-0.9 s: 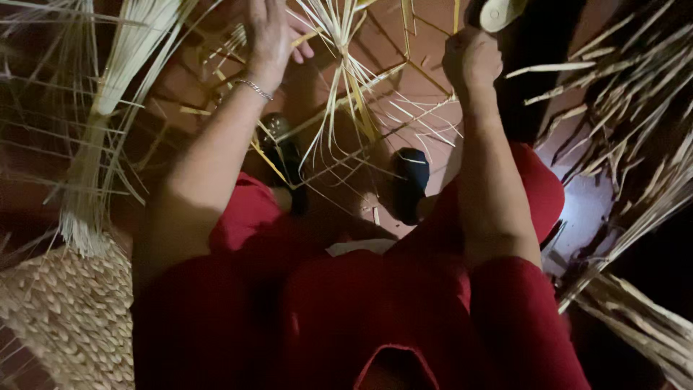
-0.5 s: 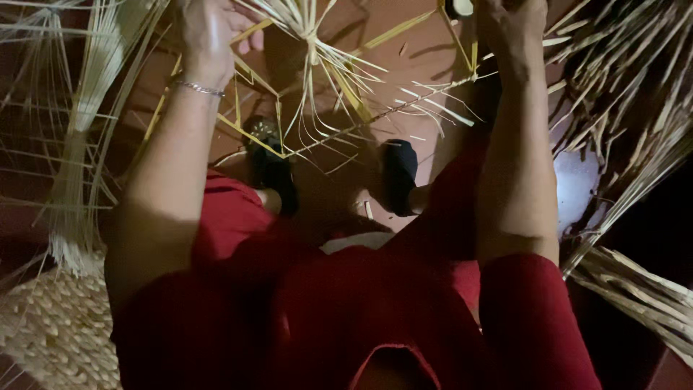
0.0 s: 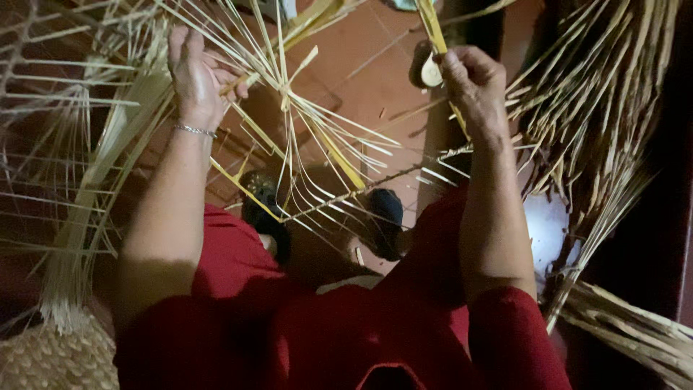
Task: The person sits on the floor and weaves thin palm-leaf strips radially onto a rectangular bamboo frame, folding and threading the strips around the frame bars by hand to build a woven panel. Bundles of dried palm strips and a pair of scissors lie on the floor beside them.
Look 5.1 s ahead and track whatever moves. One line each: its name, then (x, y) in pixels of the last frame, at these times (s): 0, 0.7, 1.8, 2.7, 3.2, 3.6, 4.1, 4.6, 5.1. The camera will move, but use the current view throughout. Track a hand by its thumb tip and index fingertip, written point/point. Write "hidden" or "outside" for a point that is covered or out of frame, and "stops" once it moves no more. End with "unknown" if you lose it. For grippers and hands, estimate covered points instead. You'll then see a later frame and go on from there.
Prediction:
yellow rectangular frame with tied palm strips: (330, 92) outside (336, 49) (372, 67) (343, 61) (333, 55) (329, 48) (316, 56) (346, 49)
left hand: (191, 21)/(202, 26) (189, 8)/outside (371, 11)/(377, 12) (302, 3)/outside (261, 3)/outside (355, 83)/(354, 68) (353, 72)/(358, 71) (349, 98)/(346, 112) (338, 73)/(326, 91)
right hand: (446, 57)/(441, 61) (451, 25)/(446, 32) (446, 55)/(449, 50) (450, 72)/(455, 52) (422, 73)/(414, 85) (413, 72)/(405, 88) (405, 73)/(398, 94) (391, 81)/(392, 105) (427, 61)/(422, 86)

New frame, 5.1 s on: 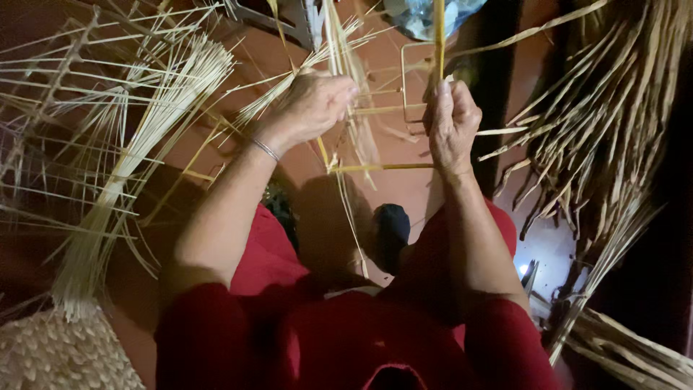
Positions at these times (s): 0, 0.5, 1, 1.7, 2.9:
yellow rectangular frame with tied palm strips: (368, 70) (380, 68) (364, 76) (351, 103) (367, 86)
left hand: (358, 91)/(346, 107) (367, 92)/(363, 84) (319, 25)/(319, 10) (334, 80)/(345, 98) (287, 20)/(300, 17)
right hand: (443, 85)/(437, 108) (465, 77)/(455, 102) (452, 96)/(452, 121) (453, 114)/(457, 128) (452, 128)/(454, 139)

